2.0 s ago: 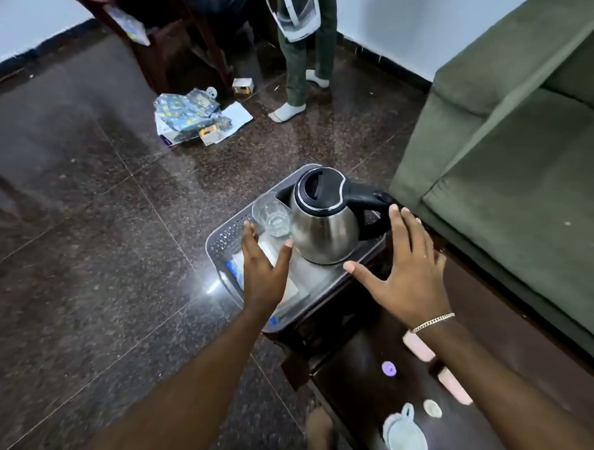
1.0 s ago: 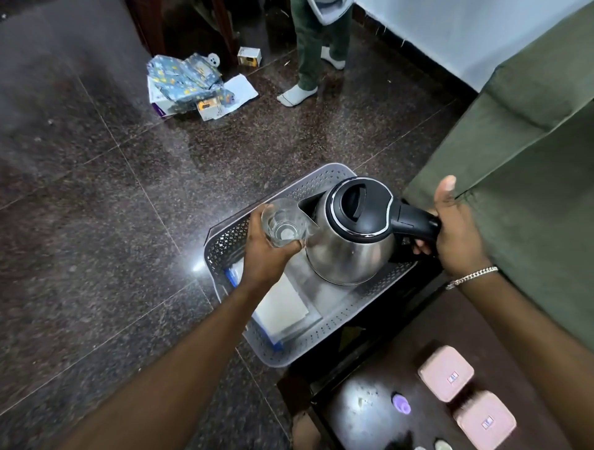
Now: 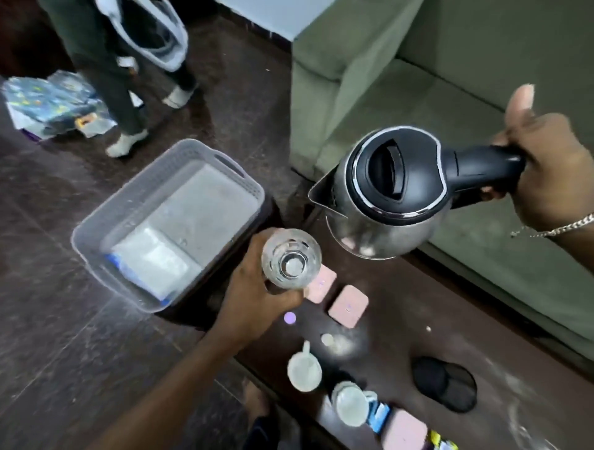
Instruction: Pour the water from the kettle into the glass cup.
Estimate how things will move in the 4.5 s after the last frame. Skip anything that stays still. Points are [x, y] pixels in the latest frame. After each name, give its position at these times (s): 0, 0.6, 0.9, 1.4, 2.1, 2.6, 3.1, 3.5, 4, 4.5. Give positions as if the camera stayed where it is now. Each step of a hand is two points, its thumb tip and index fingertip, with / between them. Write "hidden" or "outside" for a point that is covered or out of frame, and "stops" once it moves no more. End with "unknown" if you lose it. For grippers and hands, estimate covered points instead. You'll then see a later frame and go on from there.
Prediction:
steel electric kettle: [390, 193] [530, 332] [515, 351] [494, 345] [505, 357] [502, 358] [505, 360] [504, 354] [500, 341] [505, 339]
clear drinking glass: [291, 259] [395, 346] [399, 341] [394, 338] [393, 337] [391, 336] [389, 335] [389, 334] [388, 336] [395, 336]
left hand: [304, 295]/[286, 236] [402, 381]/[398, 331] [404, 376]/[402, 329] [401, 371]/[396, 325] [399, 371]/[393, 325] [399, 371]/[391, 328] [400, 373]/[392, 328] [401, 372]/[392, 326] [410, 382]/[390, 319] [420, 372]/[393, 311]
right hand: [526, 80]/[463, 165] [567, 272]/outside [518, 302]/[564, 336] [496, 322]/[506, 325] [483, 319]/[536, 343] [481, 325]/[528, 343] [478, 325]/[532, 346] [484, 316]/[533, 339] [511, 303]/[526, 329] [556, 293]/[567, 328]

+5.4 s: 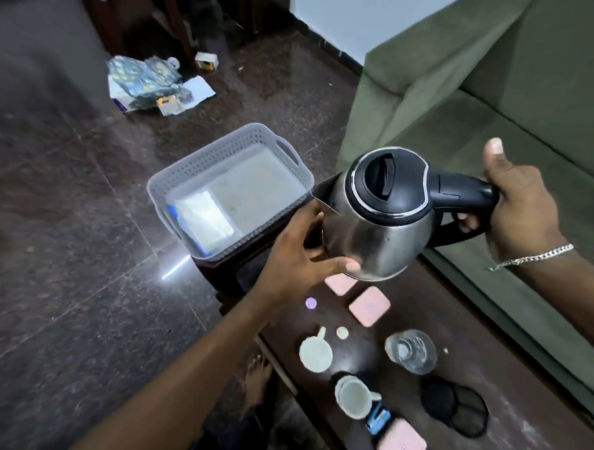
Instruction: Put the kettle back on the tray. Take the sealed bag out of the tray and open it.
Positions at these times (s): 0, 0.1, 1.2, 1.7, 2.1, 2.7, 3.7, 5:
steel electric kettle: [381, 213] [344, 188] [254, 159] [257, 161] stops
clear zip bag with blue seal: [204, 223] [204, 223] [204, 223] [204, 223] [204, 223] [201, 216] [269, 215] [541, 358]
white tissue: [206, 221] [206, 221] [206, 221] [206, 221] [206, 221] [200, 215] [274, 205] [539, 347]
left hand: [352, 263]/[331, 203] [319, 237]/[296, 177] [235, 183]/[216, 141] [237, 181]/[218, 142] [208, 212]/[196, 181] [200, 204]/[187, 203] [273, 223]/[272, 216] [509, 336]/[543, 322]
right hand: [494, 134]/[453, 205] [440, 105]/[409, 178] [288, 116]/[287, 148] [290, 113]/[288, 148] [263, 124]/[266, 141] [196, 237]/[200, 221] [260, 236]/[262, 232] [583, 408]/[572, 385]

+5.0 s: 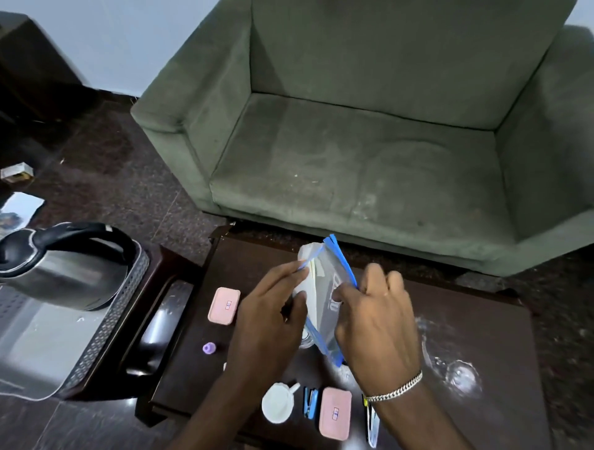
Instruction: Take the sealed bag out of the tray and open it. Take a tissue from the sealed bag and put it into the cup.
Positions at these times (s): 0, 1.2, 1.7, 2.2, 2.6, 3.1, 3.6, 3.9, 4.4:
clear zip bag with blue seal: [325, 295] hidden [292, 281] [277, 297] [268, 304] [284, 310] [306, 309] [300, 313] [339, 290]
white tissue: [316, 289] hidden [287, 295] [340, 303] [383, 338] [362, 343] [365, 347] stops

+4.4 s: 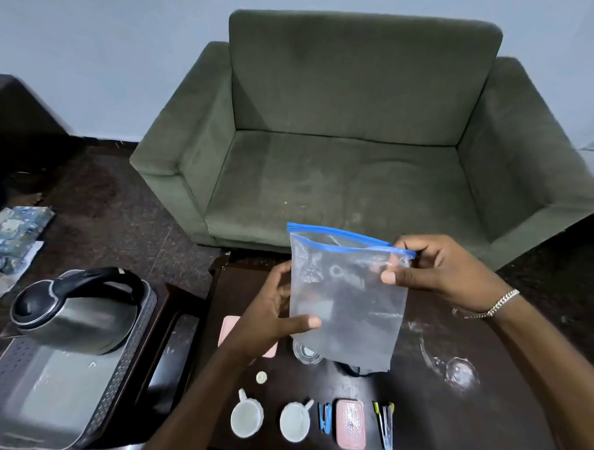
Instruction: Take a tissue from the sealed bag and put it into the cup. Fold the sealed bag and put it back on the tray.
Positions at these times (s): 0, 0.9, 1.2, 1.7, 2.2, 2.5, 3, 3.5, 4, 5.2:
clear zip bag with blue seal: [346, 299] [343, 327] [342, 328] [342, 327] [336, 324] [334, 329] [324, 334] [214, 349] [56, 393] [66, 395]
left hand: [319, 322]/[304, 268] [312, 305]/[325, 305] [324, 334]/[319, 307] [317, 347]/[324, 324] [309, 343]/[305, 300] [298, 340]/[309, 320] [285, 315]/[280, 317] [191, 355]/[202, 333] [39, 406]/[46, 376] [75, 406]/[74, 366]
right hand: [383, 280]/[396, 275] [366, 320]/[378, 283] [365, 320]/[375, 284] [367, 326]/[362, 308] [368, 338]/[360, 305] [371, 333]/[362, 317] [362, 308]/[361, 319] [257, 325]/[237, 316] [99, 393]/[96, 369] [75, 403]/[76, 394]

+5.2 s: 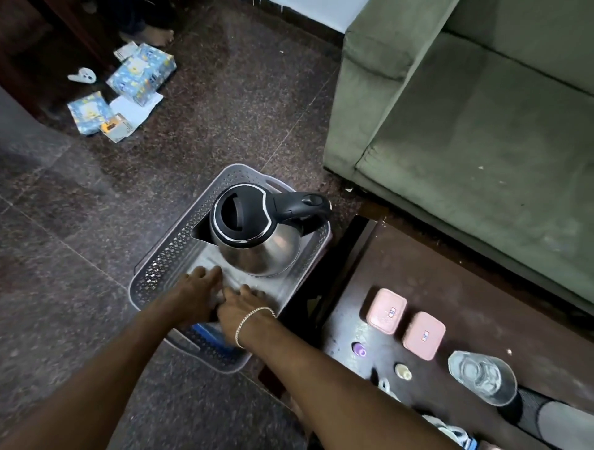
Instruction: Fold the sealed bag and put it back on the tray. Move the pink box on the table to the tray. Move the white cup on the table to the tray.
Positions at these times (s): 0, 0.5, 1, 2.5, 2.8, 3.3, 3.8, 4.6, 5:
clear zip bag with blue seal: [223, 311] [220, 308] [209, 320] stops
small pink box: [386, 311] [386, 311] [386, 311] [254, 316] [207, 308] [208, 304] stops
small pink box: [423, 335] [423, 335] [423, 335] [328, 328] [242, 321] [235, 320] [240, 325] [242, 330] [242, 330]
white cup: [386, 390] [386, 390] [386, 390] [386, 390] [386, 390] [386, 390] [386, 390] [385, 407] [387, 406]
white cup: [448, 431] [448, 431] [448, 431] [448, 431] [448, 431] [448, 431] [448, 431] [437, 443] [434, 435]
left hand: [220, 317]/[217, 270] [218, 330]/[210, 273] [274, 328]/[272, 314] [241, 352]/[267, 281] [189, 338]/[225, 279] [192, 331]/[228, 279] [197, 352]/[229, 272] outside/[393, 391] [390, 432]/[391, 392]
right hand: [227, 320]/[223, 307] [232, 325]/[232, 317] [326, 353]/[326, 352] [319, 366]/[351, 299] [230, 352]/[264, 295] [233, 340]/[256, 295] [240, 355]/[267, 298] outside/[449, 428] outside/[442, 420]

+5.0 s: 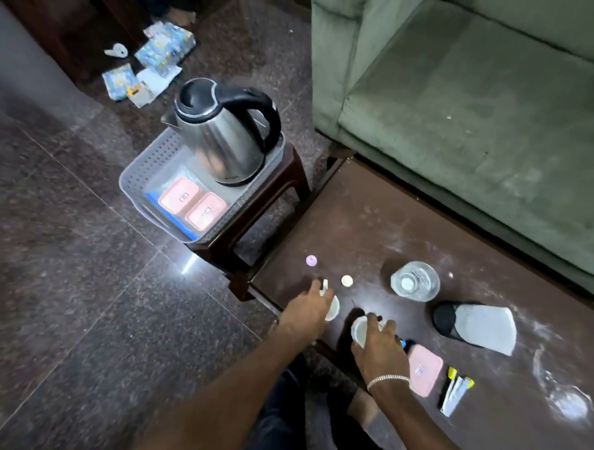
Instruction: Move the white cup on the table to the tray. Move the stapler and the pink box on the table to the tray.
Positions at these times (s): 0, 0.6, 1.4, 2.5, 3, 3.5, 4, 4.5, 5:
small pink box: [423, 369] [423, 369] [423, 369] [423, 369] [423, 369] [423, 369] [410, 365] [395, 347] [265, 247]
white cup: [328, 305] [185, 196] [175, 151] [186, 159] [181, 159] stops
white cup: [365, 330] [239, 200] [217, 188] [217, 189] [221, 191] stops
small blue stapler: [404, 344] [404, 344] [404, 344] [404, 344] [404, 344] [401, 346] [399, 347] [373, 323] [218, 221]
left hand: [321, 315]/[328, 286] [191, 213]/[181, 176] [178, 166]/[169, 136] [193, 178]/[184, 143] [205, 180]/[196, 165] [354, 305]/[354, 280] [398, 360]/[400, 333] [372, 333]/[371, 309] [222, 230]/[214, 213]
right hand: [353, 343]/[371, 314] [231, 216]/[248, 184] [205, 204]/[224, 174] [202, 203]/[231, 179] [230, 211]/[258, 185] [371, 327]/[394, 309] [411, 402]/[425, 351] [390, 379]/[411, 333] [246, 270]/[278, 219]

